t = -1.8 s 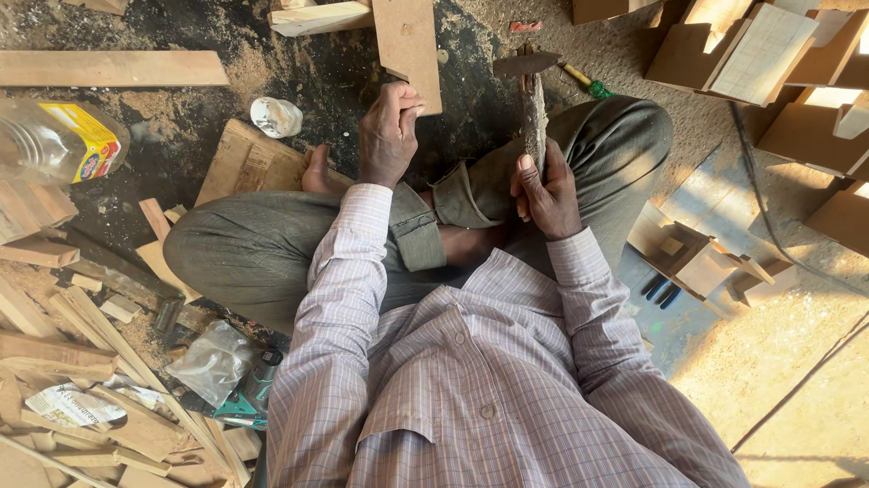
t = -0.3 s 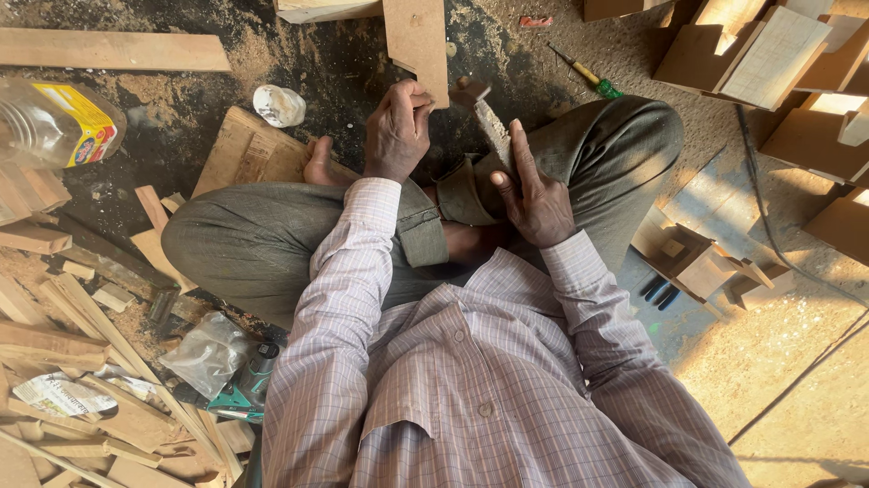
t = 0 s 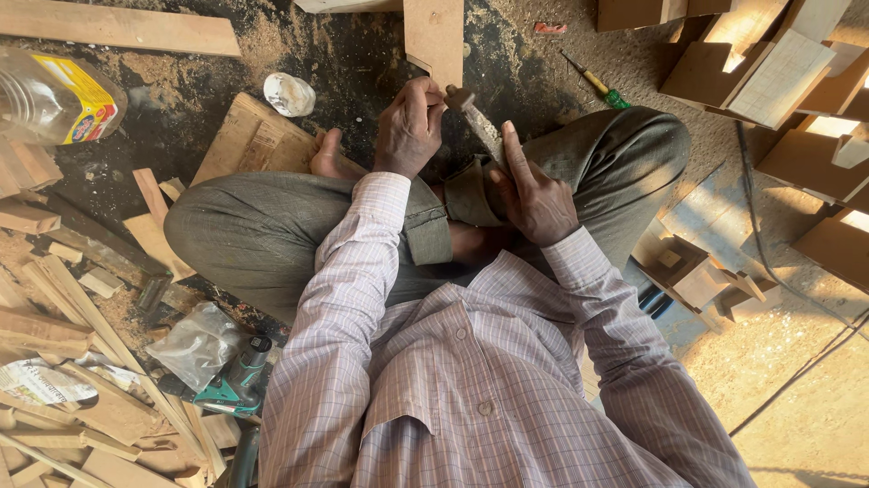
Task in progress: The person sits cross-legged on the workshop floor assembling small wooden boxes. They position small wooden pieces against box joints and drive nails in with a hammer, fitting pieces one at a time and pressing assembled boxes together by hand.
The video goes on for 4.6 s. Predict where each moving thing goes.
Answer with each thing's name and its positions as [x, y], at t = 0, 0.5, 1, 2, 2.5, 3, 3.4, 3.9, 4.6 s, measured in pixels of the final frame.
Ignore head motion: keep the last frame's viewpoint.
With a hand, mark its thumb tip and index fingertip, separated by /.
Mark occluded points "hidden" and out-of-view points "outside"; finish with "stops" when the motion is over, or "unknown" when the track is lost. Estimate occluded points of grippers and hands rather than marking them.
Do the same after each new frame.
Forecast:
hammer with worn wooden handle: [485, 133] [488, 132] [470, 133] [497, 121] [519, 114] [519, 114] [502, 120] [474, 126] [473, 126]
left hand: [444, 103]/[432, 91] [438, 102]/[426, 90] [435, 102]/[425, 92] [439, 110]/[430, 93] [448, 107]/[444, 78] [429, 110]/[427, 84] [422, 110]/[423, 88] stops
right hand: [495, 176]/[513, 125] [495, 173]/[518, 126] [488, 178]/[498, 129] [503, 170]/[526, 120] [517, 162]/[547, 112] [518, 161]/[546, 111] [507, 166]/[531, 117] [494, 178]/[499, 132] [490, 182]/[498, 132]

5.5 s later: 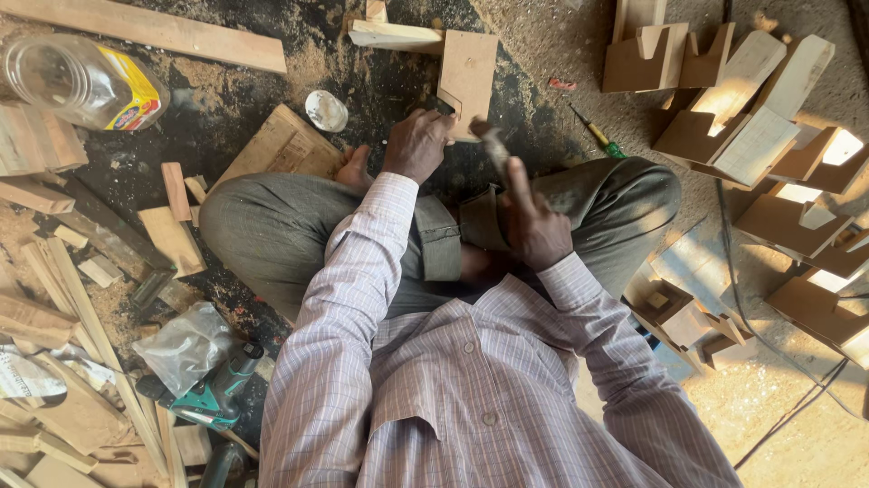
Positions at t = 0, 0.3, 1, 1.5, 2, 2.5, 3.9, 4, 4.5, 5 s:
hammer with worn wooden handle: [497, 155] [491, 156] [510, 157] [508, 156] [485, 182] [484, 188] [482, 188] [484, 190] [485, 187] [493, 179]
left hand: [447, 132]/[449, 119] [447, 134]/[450, 121] [431, 136]/[452, 116] [433, 135]/[441, 116] [164, 275]/[150, 270] [247, 352]/[230, 348] [186, 316]/[179, 313] [190, 315]/[185, 308] [197, 312]/[188, 311] [196, 262]/[183, 256]
right hand: [510, 200]/[521, 161] [503, 204]/[512, 162] [513, 200]/[532, 160] [511, 202]/[531, 159] [483, 218]/[522, 179] [483, 229]/[518, 183] [478, 230]/[517, 186] [478, 229]/[518, 187] [479, 226]/[518, 183] [491, 215]/[524, 171]

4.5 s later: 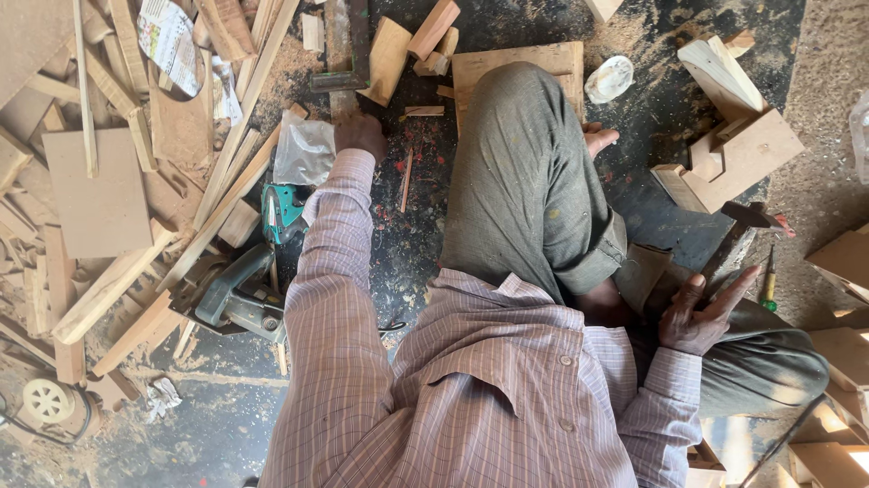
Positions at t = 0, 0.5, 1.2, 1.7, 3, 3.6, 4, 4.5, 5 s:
hammer with worn wooden handle: [730, 252] [743, 252] [759, 249] [766, 246] [805, 263] [794, 259] [790, 240] [750, 221] [766, 225]
left hand: [376, 135]/[367, 127] [438, 99]/[435, 86] [569, 51]/[575, 42] [581, 21]/[589, 19] [729, 176]/[764, 149] [729, 185]/[766, 159] [728, 183]/[754, 160] [718, 182]/[743, 157] [718, 181]/[742, 155]
right hand: [697, 276]/[756, 272] [713, 276]/[777, 268] [728, 270]/[786, 263] [737, 265]/[793, 259] [775, 284]/[821, 280] [761, 284]/[814, 276] [753, 268]/[821, 257] [724, 259]/[778, 240] [736, 259]/[797, 240]

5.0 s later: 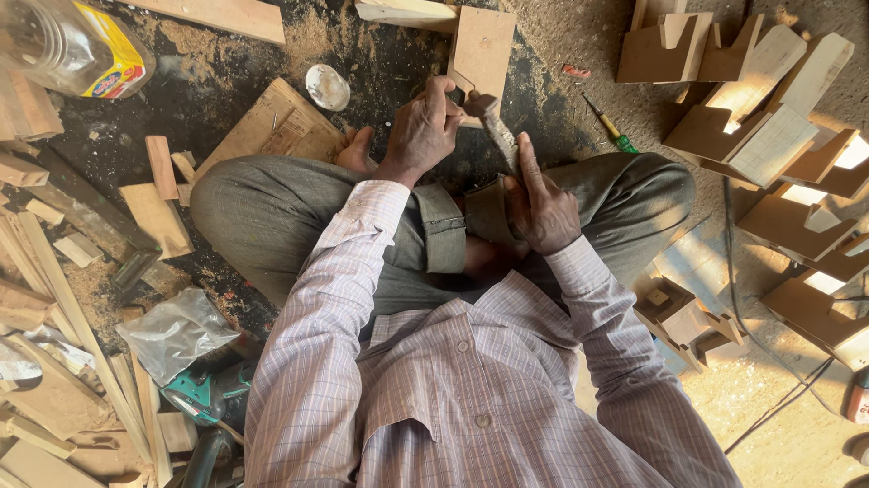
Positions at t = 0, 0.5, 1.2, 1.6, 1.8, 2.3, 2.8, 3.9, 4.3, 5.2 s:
hammer with worn wooden handle: [501, 138] [509, 138] [513, 131] [508, 136] [494, 142] [521, 139] [510, 139] [496, 142] [496, 139] [485, 139]
left hand: [458, 114]/[448, 86] [457, 115]/[445, 87] [450, 113]/[452, 92] [450, 112]/[449, 102] [453, 115]/[449, 104] [460, 128]/[458, 87] [451, 120]/[450, 104] [442, 123]/[448, 111] stops
right hand: [508, 180]/[529, 134] [509, 177]/[527, 133] [516, 176]/[544, 129] [512, 183]/[538, 136] [503, 187]/[524, 140] [520, 187]/[549, 141] [514, 183]/[537, 138] [509, 186]/[528, 142] [504, 185]/[527, 139] [500, 188]/[515, 143]

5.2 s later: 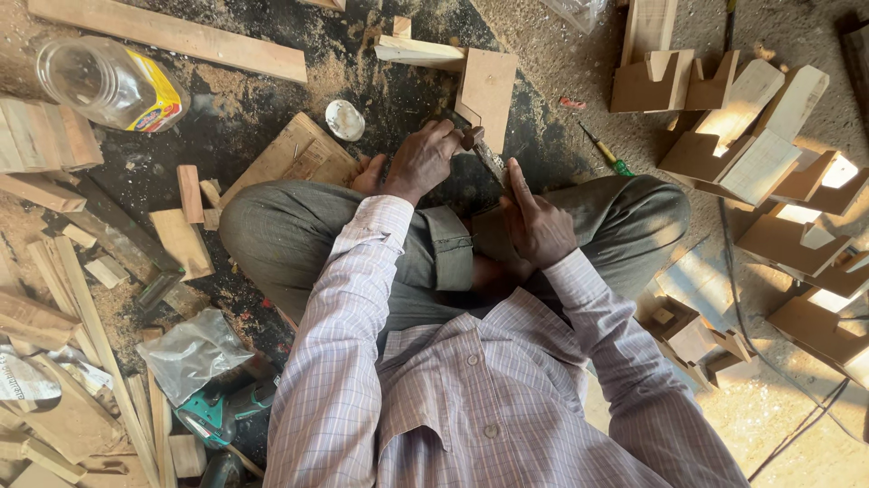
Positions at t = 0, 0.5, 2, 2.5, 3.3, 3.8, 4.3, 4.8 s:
hammer with worn wooden handle: [492, 161] [500, 165] [574, 164] [571, 166] [556, 208] [540, 204] [544, 199] [522, 200]
notched wooden box with long back board: [474, 85] [474, 85] [456, 140] [455, 141] [472, 129] [468, 128] [465, 128] [456, 122]
left hand: [450, 145]/[455, 140] [451, 147]/[455, 143] [470, 134]/[440, 101] [469, 169]/[455, 165] [494, 153]/[475, 144] [491, 152]/[473, 148] [482, 151]/[465, 145] [476, 147]/[459, 139]
right hand: [506, 206]/[519, 164] [508, 204]/[523, 163] [572, 200]/[604, 165] [567, 203]/[599, 168] [561, 237]/[568, 209] [551, 233]/[551, 207] [543, 232]/[540, 206] [539, 230]/[535, 205]

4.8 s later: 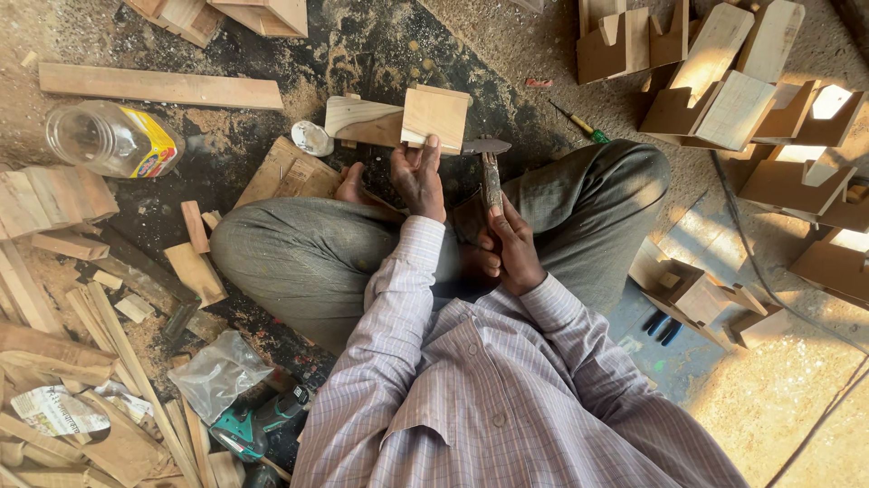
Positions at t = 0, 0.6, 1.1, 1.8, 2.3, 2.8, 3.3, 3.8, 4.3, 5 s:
hammer with worn wooden handle: [492, 183] [526, 166] [524, 162] [500, 131] stops
notched wooden box with long back board: [415, 119] [408, 94] [416, 76] stops
left hand: [432, 139]/[419, 135] [432, 138]/[419, 105] [408, 134]/[433, 111] [394, 128]/[411, 108] [402, 131]/[410, 110] [280, 150]/[275, 153] [275, 173]/[263, 173] [254, 162]/[245, 154] [371, 120]/[368, 113] [388, 123]/[383, 113]
right hand: [504, 208]/[500, 185] [529, 194]/[535, 168] [526, 186]/[530, 162] [500, 140]/[510, 124] [433, 127]/[439, 102] [413, 132]/[418, 123] [409, 132]/[414, 123] [411, 127]/[415, 119] [418, 128]/[420, 118] [423, 127]/[425, 114]

